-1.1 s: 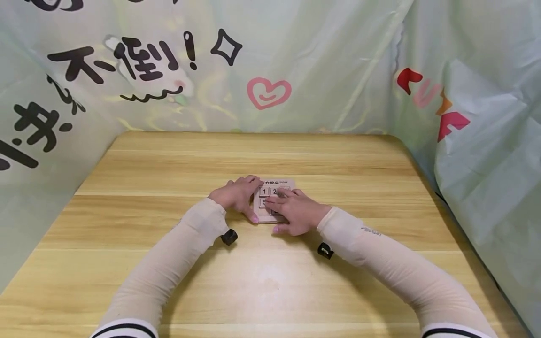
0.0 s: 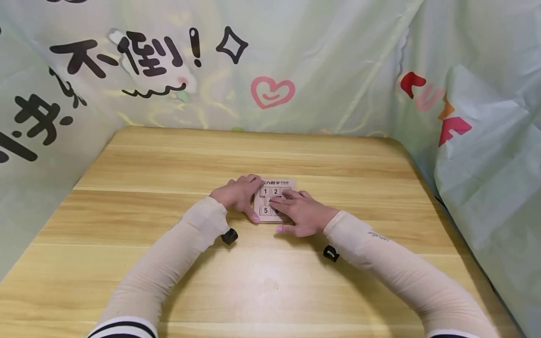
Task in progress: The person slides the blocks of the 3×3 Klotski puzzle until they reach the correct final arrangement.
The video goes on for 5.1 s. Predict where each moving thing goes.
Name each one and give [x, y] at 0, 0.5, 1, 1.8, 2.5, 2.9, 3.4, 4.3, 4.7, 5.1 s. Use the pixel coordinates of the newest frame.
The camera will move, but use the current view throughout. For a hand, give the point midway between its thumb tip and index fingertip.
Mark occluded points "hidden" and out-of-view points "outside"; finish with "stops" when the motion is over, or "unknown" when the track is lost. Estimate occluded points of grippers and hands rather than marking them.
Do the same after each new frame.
number 8 puzzle tile: [276, 211] [276, 211] [276, 211] [277, 209] [277, 200] [277, 201] [277, 203] [277, 210] stops
right hand: [277, 217] [273, 217] [282, 220] [281, 223] [279, 213] [272, 225] [280, 219] [289, 214] [281, 216] [292, 223]

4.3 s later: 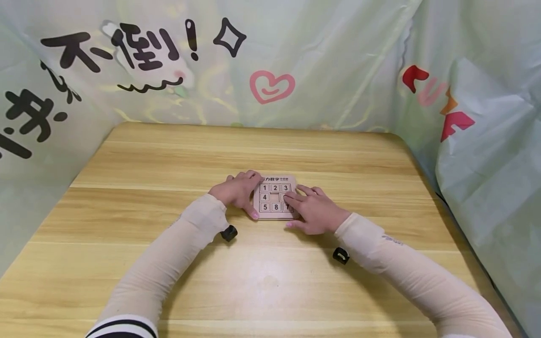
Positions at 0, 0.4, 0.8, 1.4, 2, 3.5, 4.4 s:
number 8 puzzle tile: [276, 207] [276, 207] [276, 207] [276, 207] [287, 207] hidden hidden
right hand: [289, 212] [280, 213] [291, 221] [286, 213] [294, 218] [272, 213] [274, 215]

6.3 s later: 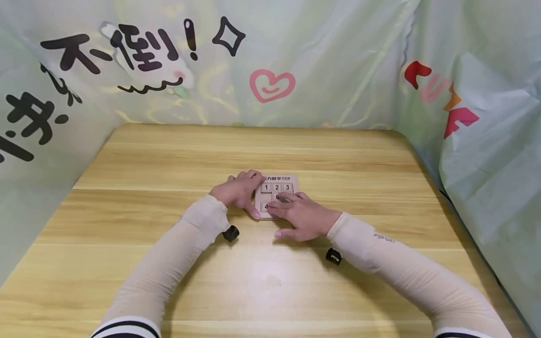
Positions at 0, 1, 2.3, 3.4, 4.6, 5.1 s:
number 5 puzzle tile: hidden hidden [278, 204] [277, 197] [277, 197] [286, 196]
number 6 puzzle tile: [277, 197] hidden [266, 197] stops

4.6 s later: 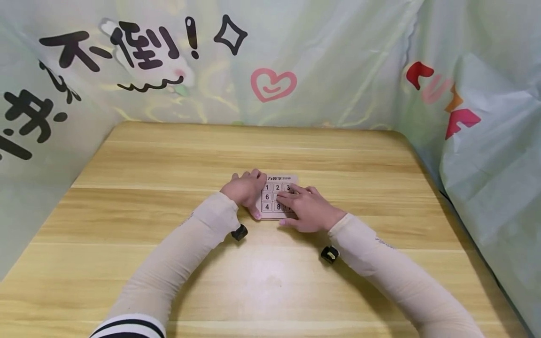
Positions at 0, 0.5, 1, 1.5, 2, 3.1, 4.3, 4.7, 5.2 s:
number 5 puzzle tile: [278, 197] [287, 197] hidden hidden hidden hidden hidden [289, 197] [280, 197]
number 6 puzzle tile: [267, 197] [267, 197] [276, 197] [278, 197] [278, 197] [278, 197] [278, 205] stops
right hand: [282, 211] [286, 208] [278, 211] [275, 221] [272, 210] [276, 223] [283, 215] [289, 219] [283, 212]

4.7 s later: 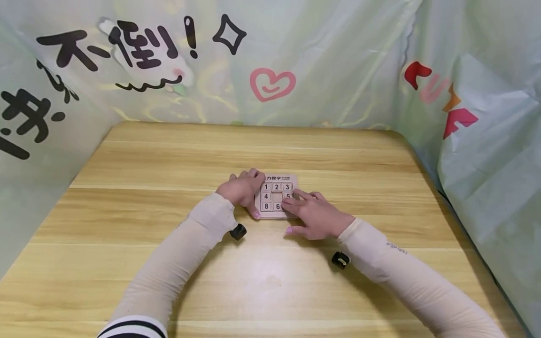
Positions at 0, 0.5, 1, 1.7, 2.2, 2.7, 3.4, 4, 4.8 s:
number 5 puzzle tile: [288, 196] [279, 197] [277, 196] [277, 196] [277, 197] [278, 206] [278, 206] [278, 206] hidden
number 6 puzzle tile: [277, 207] [277, 207] [277, 207] [287, 206] [288, 206] [289, 206] [288, 205] [288, 197] [288, 196]
number 7 puzzle tile: hidden hidden [289, 206] [288, 196] [288, 196] [288, 196] [280, 197] stops

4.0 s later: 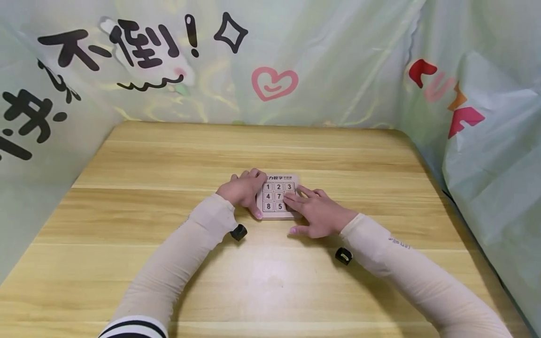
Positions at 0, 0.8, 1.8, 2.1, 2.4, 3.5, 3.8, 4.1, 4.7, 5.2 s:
number 5 puzzle tile: [280, 207] hidden [280, 206] [281, 206] [282, 206] hidden hidden hidden [291, 197] [291, 197]

